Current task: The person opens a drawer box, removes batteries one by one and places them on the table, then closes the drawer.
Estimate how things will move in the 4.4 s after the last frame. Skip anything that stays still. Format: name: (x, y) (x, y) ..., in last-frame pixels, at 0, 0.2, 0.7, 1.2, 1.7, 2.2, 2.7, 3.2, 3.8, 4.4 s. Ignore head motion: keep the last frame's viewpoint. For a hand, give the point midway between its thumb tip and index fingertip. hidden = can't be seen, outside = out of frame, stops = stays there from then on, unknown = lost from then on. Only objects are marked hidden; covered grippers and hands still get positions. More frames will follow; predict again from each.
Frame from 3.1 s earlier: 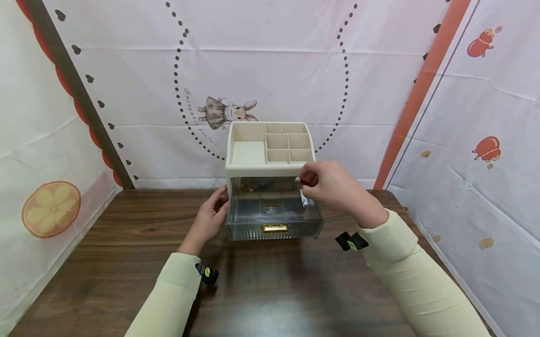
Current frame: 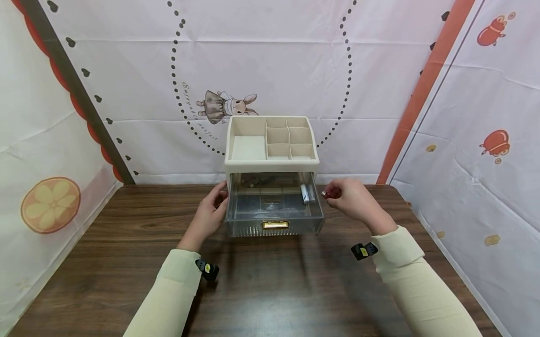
red battery: (327, 195) (327, 196) (326, 201) (326, 206) (326, 209) (326, 211) hidden hidden hidden hidden
right hand: (324, 199) (323, 200) (323, 205) (320, 210) (320, 214) (320, 215) (316, 218) (315, 222) stops

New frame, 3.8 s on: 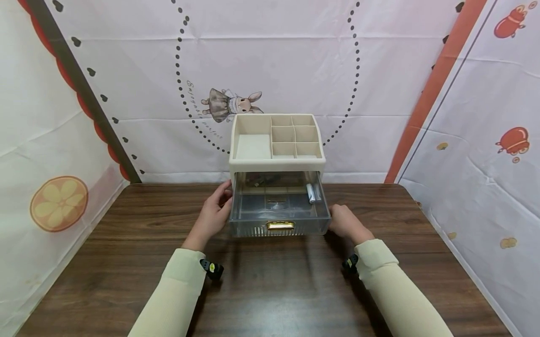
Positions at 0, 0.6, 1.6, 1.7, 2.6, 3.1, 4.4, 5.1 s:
right hand: (323, 224) (324, 224) (324, 217) (325, 215) (325, 205) (325, 200) (318, 186) (298, 189)

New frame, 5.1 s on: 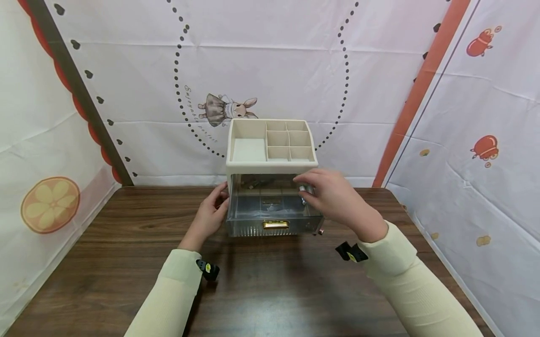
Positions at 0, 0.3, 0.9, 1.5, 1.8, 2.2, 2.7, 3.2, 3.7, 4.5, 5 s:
white and light blue battery: (303, 191) (303, 191) hidden hidden hidden hidden (281, 199) (280, 198) (283, 194) (289, 192) (295, 189)
right hand: (293, 189) (287, 191) (280, 195) (277, 202) (282, 196) (282, 193) (278, 196) (278, 199) (280, 196) (284, 194) (290, 190)

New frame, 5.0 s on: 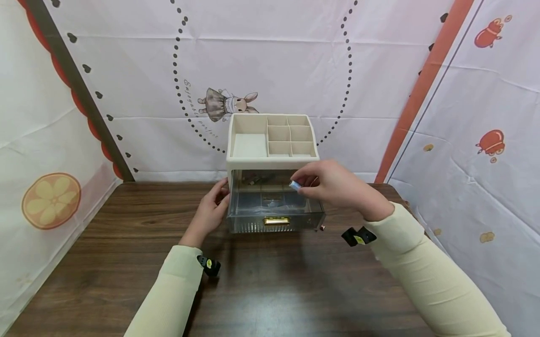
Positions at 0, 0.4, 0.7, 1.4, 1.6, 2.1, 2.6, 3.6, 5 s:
white and light blue battery: (296, 186) (302, 183) (310, 185) (325, 186) (329, 187) (333, 192) (333, 197) (331, 208) (329, 223)
right hand: (291, 187) (299, 184) (304, 183) (318, 184) (321, 185) (326, 190) (327, 196) (325, 207) (322, 219)

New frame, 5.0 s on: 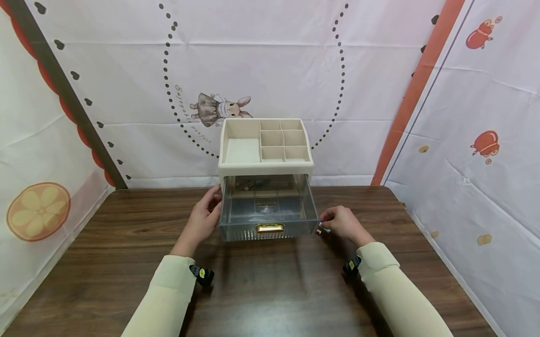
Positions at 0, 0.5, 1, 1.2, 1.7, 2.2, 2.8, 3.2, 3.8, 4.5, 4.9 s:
right hand: (318, 224) (319, 226) (319, 228) (320, 226) (320, 225) (317, 226) (322, 232) (319, 234) (285, 243) (268, 238) (266, 230)

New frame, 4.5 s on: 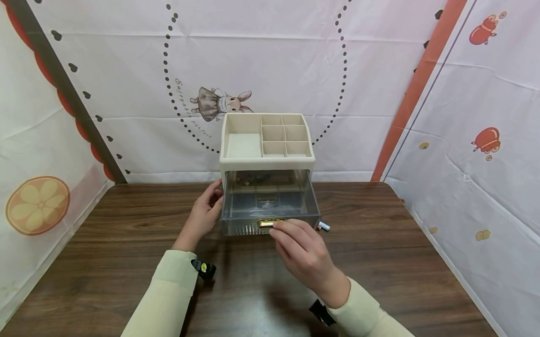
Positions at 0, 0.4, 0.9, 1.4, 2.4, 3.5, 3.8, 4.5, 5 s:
clear drawer with gold handle: (271, 205) (271, 202) (269, 194) (267, 185) (267, 178) stops
right hand: (270, 234) (268, 226) (266, 209) (264, 188) (266, 181) (262, 201) (260, 201) (258, 198) (258, 206)

